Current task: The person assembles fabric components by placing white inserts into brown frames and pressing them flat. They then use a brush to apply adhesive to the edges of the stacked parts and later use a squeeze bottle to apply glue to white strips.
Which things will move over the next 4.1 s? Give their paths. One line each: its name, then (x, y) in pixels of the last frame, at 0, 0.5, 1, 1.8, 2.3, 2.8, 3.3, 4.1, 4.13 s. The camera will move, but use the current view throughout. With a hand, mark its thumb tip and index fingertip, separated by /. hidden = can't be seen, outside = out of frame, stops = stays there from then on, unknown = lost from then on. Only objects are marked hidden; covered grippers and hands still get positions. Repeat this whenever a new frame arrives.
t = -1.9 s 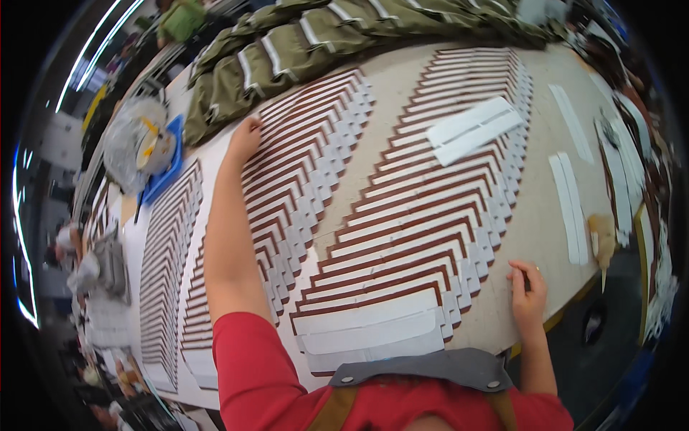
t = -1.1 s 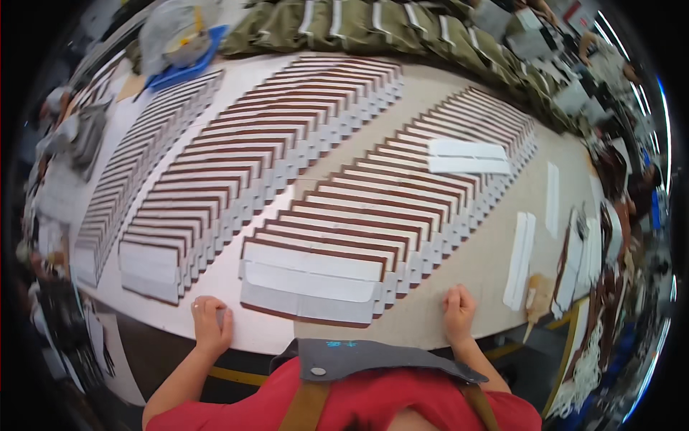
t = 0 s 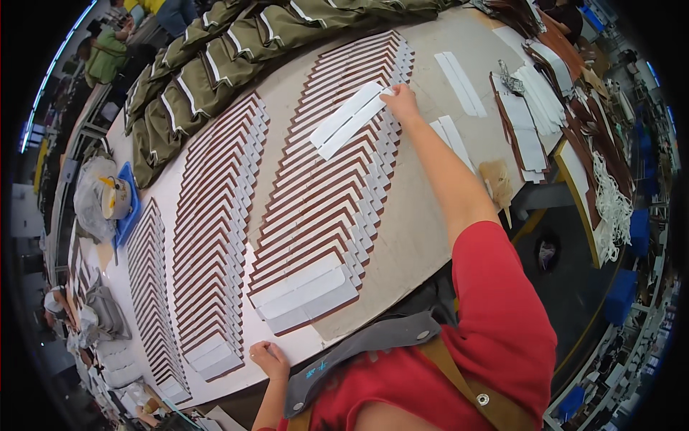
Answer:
pair of white insert strips: (349, 120) (350, 115) (462, 172) (400, 165) stops
left hand: (273, 346)/(268, 345) (275, 344)/(269, 343) (281, 343)/(274, 342) (211, 378)/(209, 375) stops
right hand: (382, 96)/(393, 87) (389, 95)/(390, 92) (468, 127)/(463, 120) (130, 192)/(122, 181) (106, 188)/(110, 183) (113, 178)/(117, 178) (125, 175)/(129, 176) (130, 189)/(133, 182) (129, 190)/(132, 183)

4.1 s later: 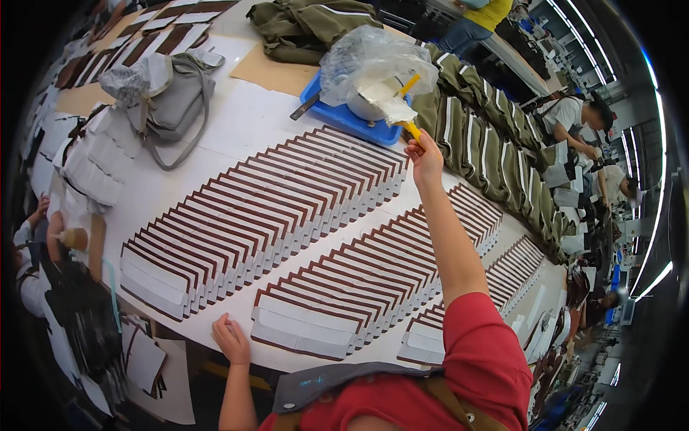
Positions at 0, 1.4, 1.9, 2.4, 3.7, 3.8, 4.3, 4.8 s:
yellow-handled glue brush: (406, 122) (410, 130) (440, 161) (481, 227) (497, 202) (497, 202) (477, 202) (473, 198)
left hand: (233, 323)/(226, 315) (230, 334)/(223, 325) (307, 317)/(306, 307) (397, 264)/(403, 249) (429, 234)/(440, 220) stops
right hand: (423, 133)/(420, 127) (409, 133)/(413, 126) (464, 162)/(446, 161) (478, 227)/(476, 223) (494, 204)/(495, 201) (492, 205)/(494, 201) (475, 210)/(477, 202) (474, 207)/(472, 198)

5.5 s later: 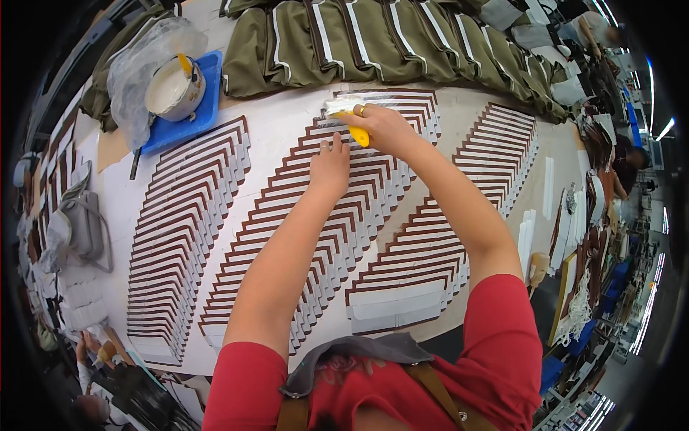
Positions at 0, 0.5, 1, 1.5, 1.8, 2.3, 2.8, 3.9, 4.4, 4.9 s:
yellow-handled glue brush: (347, 121) (352, 106) (394, 103) (411, 98) (362, 108) (435, 101) (454, 99) (429, 97) (440, 108) (427, 127)
left hand: (338, 171)/(340, 149) (337, 173)/(341, 147) (337, 173)/(340, 147) (337, 172)/(341, 145) (336, 172)/(341, 145) (333, 175)/(339, 147) (332, 174)/(338, 146) (332, 173)/(340, 144) (332, 168)/(339, 144) (320, 186)/(325, 160)
right hand: (363, 129)/(346, 116) (369, 116)/(355, 105) (407, 117)/(393, 103) (414, 108)/(403, 97) (380, 118)/(365, 106) (441, 111)/(436, 103) (454, 108)/(452, 100) (433, 106)/(430, 98) (433, 112)/(434, 107) (419, 131)/(418, 126)

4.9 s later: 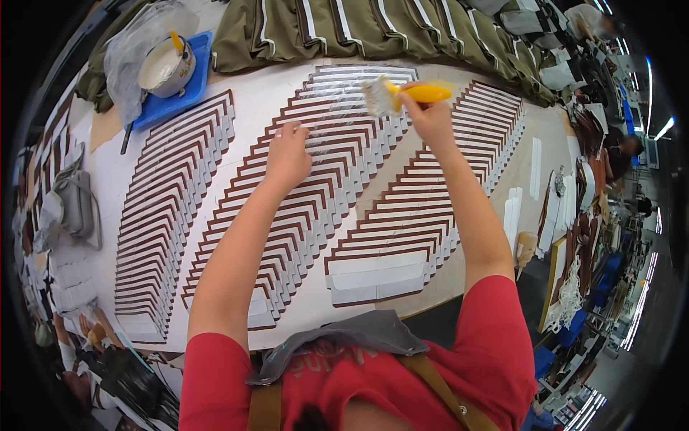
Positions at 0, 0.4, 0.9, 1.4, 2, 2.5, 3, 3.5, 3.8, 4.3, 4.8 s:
yellow-handled glue brush: (405, 95) (379, 119) (392, 110) (399, 99) (350, 78) (322, 76) (299, 99) (279, 120) (265, 118) (240, 163) (300, 138)
left hand: (301, 155)/(306, 130) (301, 171)/(307, 152) (303, 166)/(308, 152) (303, 166)/(309, 150) (304, 168)/(311, 146) (306, 168)/(312, 145) (293, 191)/(293, 176) (292, 190)/(295, 171) (278, 211)/(279, 194) (277, 221)/(276, 205) (276, 221)/(278, 204)
right hand: (397, 98)/(397, 95) (379, 125)/(380, 120) (386, 119)/(387, 114) (395, 107)/(395, 101) (342, 84)/(345, 78) (317, 75)/(325, 71) (287, 106)/(297, 97) (281, 110)/(293, 107) (258, 130)/(272, 124) (243, 169)/(244, 163) (296, 148)/(300, 139)

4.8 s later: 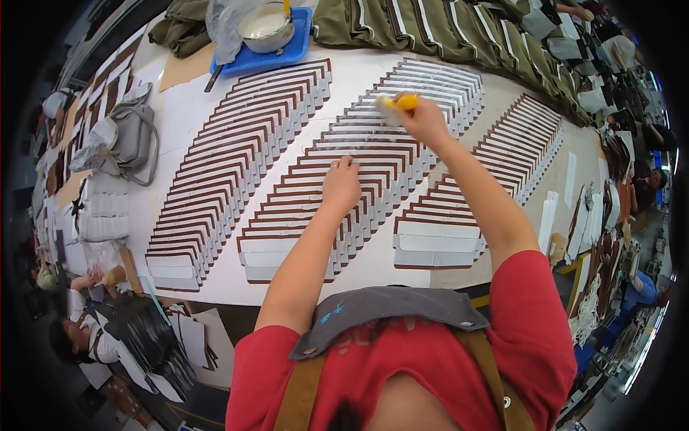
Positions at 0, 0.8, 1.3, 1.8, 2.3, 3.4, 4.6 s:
yellow-handled glue brush: (396, 107) (434, 134) (447, 126) (414, 158) (393, 183) (385, 190) (347, 235)
left hand: (352, 180)/(356, 165) (350, 177)/(354, 166) (335, 186)/(339, 172) (338, 206)/(339, 189) (338, 204)/(340, 188) (334, 203)/(334, 184) (302, 231)/(301, 214)
right hand: (393, 114)/(395, 109) (431, 137)/(432, 132) (444, 129)/(446, 124) (411, 165)/(410, 157) (397, 190)/(396, 181) (384, 200)/(384, 192) (350, 242)/(349, 236)

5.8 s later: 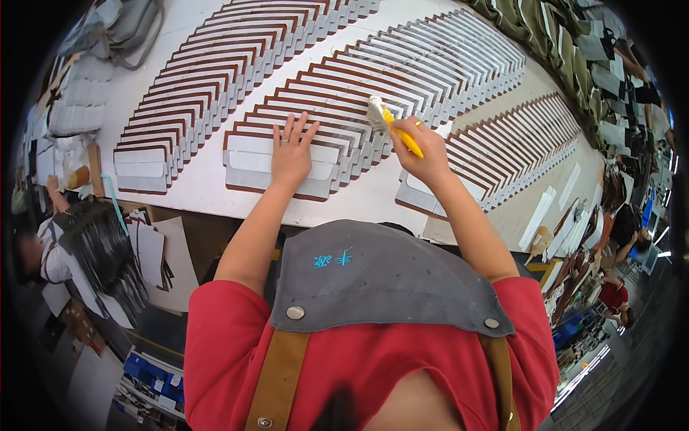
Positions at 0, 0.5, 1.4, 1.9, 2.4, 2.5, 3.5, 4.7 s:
yellow-handled glue brush: (393, 125) (381, 144) (386, 88) (375, 52) (343, 53) (363, 42) (419, 69) (487, 61)
left hand: (302, 144)/(317, 123) (301, 143)/(316, 122) (333, 118)/(334, 105) (334, 117)/(337, 105) (335, 118)/(340, 102) (336, 118)/(341, 102) (334, 111)/(336, 98) (372, 98)/(376, 93)
right hand: (388, 139)/(390, 130) (383, 157)/(382, 150) (390, 89)/(390, 85) (372, 55)/(377, 54) (350, 58)/(347, 52) (363, 50)/(359, 42) (418, 69)/(422, 73) (483, 64)/(485, 60)

